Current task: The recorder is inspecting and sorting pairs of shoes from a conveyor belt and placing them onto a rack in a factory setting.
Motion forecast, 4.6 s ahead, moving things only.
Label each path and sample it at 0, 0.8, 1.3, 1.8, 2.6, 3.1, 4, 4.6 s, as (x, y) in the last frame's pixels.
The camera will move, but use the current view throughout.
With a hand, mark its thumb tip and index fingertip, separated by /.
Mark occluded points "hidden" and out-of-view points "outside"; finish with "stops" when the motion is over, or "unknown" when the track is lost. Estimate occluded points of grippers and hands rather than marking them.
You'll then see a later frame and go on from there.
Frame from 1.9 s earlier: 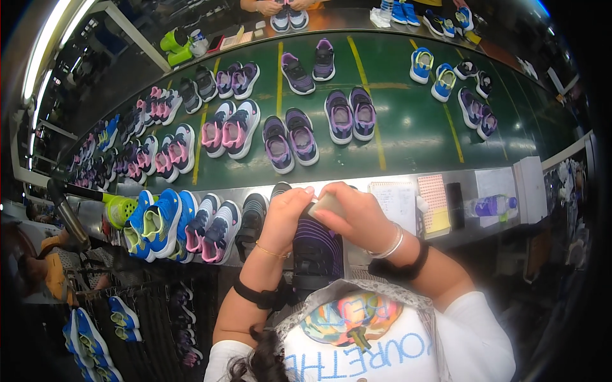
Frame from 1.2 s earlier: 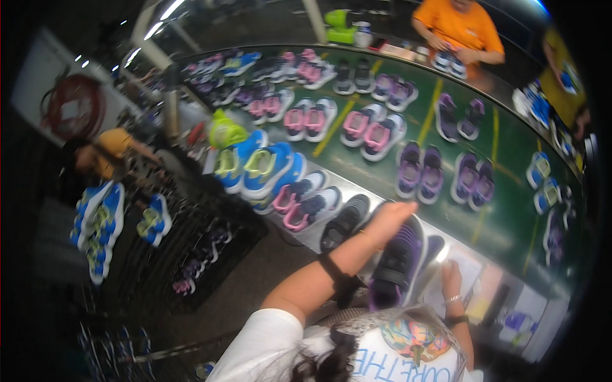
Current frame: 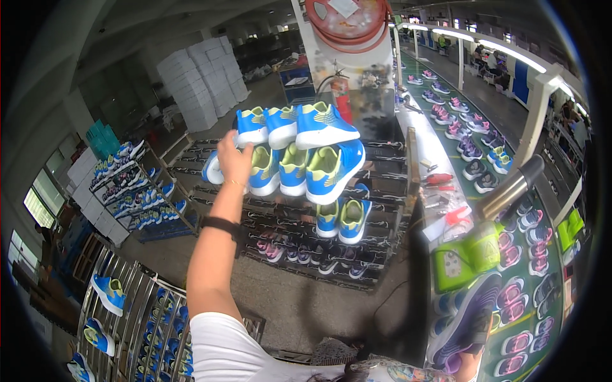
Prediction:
single black and purple sneaker: (466, 320) (476, 306) (467, 299) (465, 306) (452, 310) (475, 362) hidden hidden
pair of blue and lime sneakers: (306, 126) (306, 126) (306, 126) (306, 126) (303, 128) hidden hidden (361, 131)
left hand: (255, 143)/(239, 131) (205, 159)/(196, 160) (251, 170)/(247, 160) (312, 194)/(316, 169) (297, 115)/(288, 101) (442, 122)/(447, 105) (575, 242)/(579, 224) (331, 199)/(339, 129)
right hand: (469, 357)/(467, 354) (470, 348)/(475, 334) (470, 343)/(477, 326) (463, 345)/(483, 320) (449, 335)/(472, 302) (441, 379)/(481, 346) unknown

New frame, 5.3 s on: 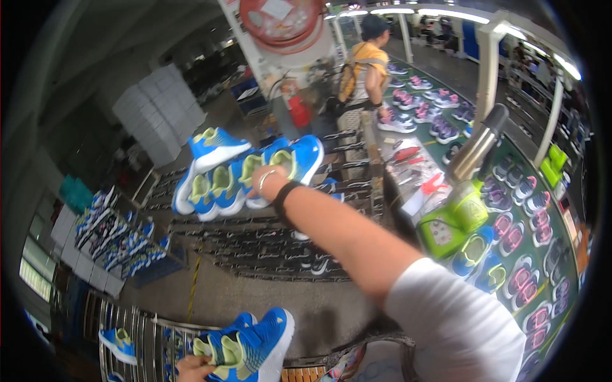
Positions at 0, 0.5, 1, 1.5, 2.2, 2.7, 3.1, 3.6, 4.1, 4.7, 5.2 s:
pair of blue and lime sneakers: (244, 349) outside hidden hidden hidden hidden hidden hidden hidden hidden hidden
blue and lime sneaker: (295, 164) (547, 277) hidden hidden hidden hidden hidden hidden hidden hidden hidden
left hand: (215, 379)/(205, 369) (315, 360)/(340, 337) unknown

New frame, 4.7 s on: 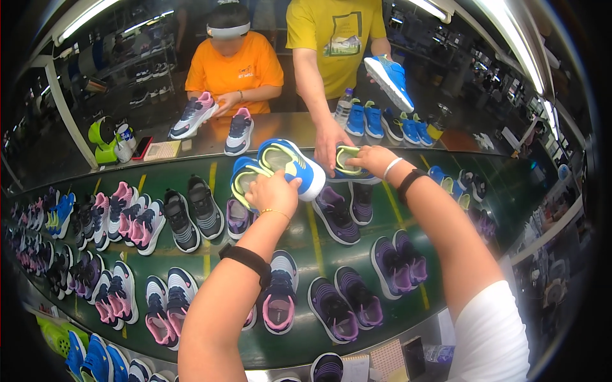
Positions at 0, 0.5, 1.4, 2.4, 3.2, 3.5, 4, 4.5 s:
pair of blue and lime sneakers: (277, 174) (261, 182) (200, 226) (272, 187) (312, 142) (303, 147) (286, 157) (283, 142)
blue and lime sneaker: (352, 164) (323, 88) (323, 88) hidden hidden hidden hidden hidden
left hand: (298, 183)/(282, 177) (286, 188)/(266, 180) (280, 228)/(261, 213) (281, 153)/(281, 155) (303, 114)/(313, 123) (293, 119)/(308, 128) (279, 128)/(295, 136) (262, 133)/(272, 141)
right hand: (364, 166)/(349, 163) (336, 173)/(333, 168) (304, 198)/(305, 202) (368, 268)/(353, 272) (402, 336)/(389, 334) (398, 337)/(386, 334) (392, 340)/(379, 336) (372, 348)/(361, 343)

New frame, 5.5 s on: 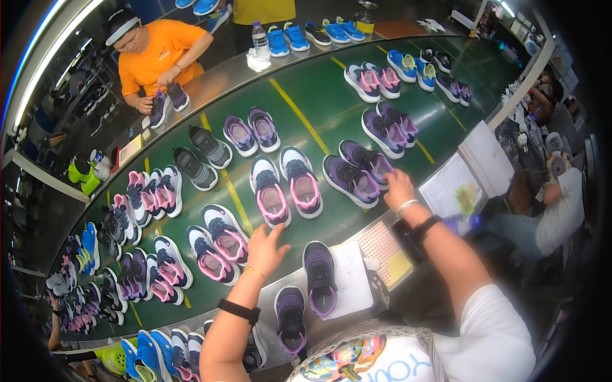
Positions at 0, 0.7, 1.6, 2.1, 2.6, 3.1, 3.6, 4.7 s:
pair of navy, white and pink sneakers: (287, 188) (247, 246) (178, 354) (171, 369) (164, 370) (157, 370) (151, 370) (151, 370)
pair of black and purple sneakers: (359, 174) (357, 159) (217, 332) (209, 343) (185, 353) stops
pair of black and purple sneakers: (388, 128) (388, 128) (388, 128) (388, 128) (393, 123) (386, 128) (280, 203) (208, 333)
left hand: (286, 248)/(280, 225) (282, 294)/(263, 276) (200, 378)/(188, 360) outside/(172, 378) (284, 367)/(287, 350) (301, 335)/(295, 321) (254, 307)/(249, 280) (162, 353)/(168, 345)
right hand: (385, 200)/(381, 182) (366, 189)/(367, 176) (214, 368)/(209, 346) (220, 365)/(198, 344) (382, 150)/(384, 141) (388, 150)/(396, 137) (301, 257)/(304, 228) (249, 344)/(224, 335)

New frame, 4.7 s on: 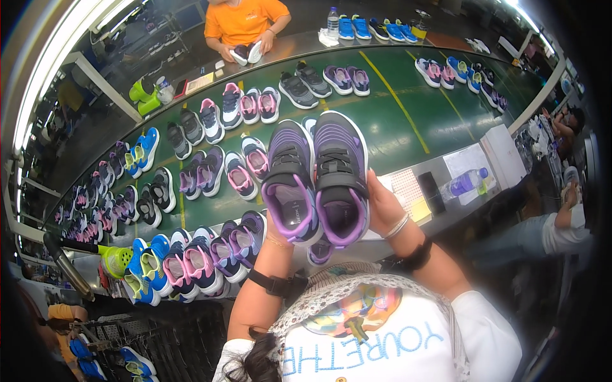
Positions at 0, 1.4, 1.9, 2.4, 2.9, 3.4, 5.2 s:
pair of black and purple sneakers: (317, 179) (242, 189) (341, 174) (418, 93) stops
pair of navy, white and pink sneakers: (310, 149) (310, 149) (310, 149) (316, 152) (311, 151) (303, 179) (268, 205)
left hand: (266, 186)/(289, 168) (215, 221)/(247, 192) (282, 194)/(289, 193) (314, 175)/(292, 168) (286, 177)/(286, 167) (235, 198)/(272, 186) (221, 213)/(241, 196)
right hand: (366, 172)/(343, 168) (308, 266)/(281, 238) (357, 211)/(359, 193) (349, 147)/(353, 130) (346, 159)/(338, 150) (359, 168)/(330, 172) (307, 191)/(289, 190)

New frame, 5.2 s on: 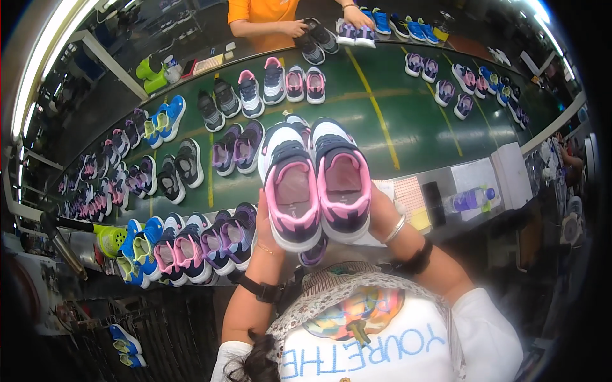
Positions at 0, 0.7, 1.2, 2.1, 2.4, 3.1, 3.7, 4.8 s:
pair of navy, white and pink sneakers: (316, 183) (364, 142) (407, 85) (407, 85) (407, 85) (407, 85) (407, 85) (433, 103)
pair of navy, white and pink sneakers: (286, 141) (286, 141) (292, 143) (317, 164) (322, 176) (326, 156) (326, 144) (371, 98)
left hand: (263, 187)/(289, 170) (318, 162)/(321, 163) (286, 174)/(271, 163) (256, 183)/(289, 170) (261, 187)/(289, 182) (282, 167)/(302, 162) (291, 150)/(306, 145) (377, 124)/(360, 114)
right hand: (364, 172)/(341, 169) (383, 170)/(379, 151) (317, 146)/(323, 129) (374, 164)/(345, 164) (368, 171)/(353, 164) (374, 146)/(354, 148) (359, 140)/(342, 138) (445, 124)/(441, 111)

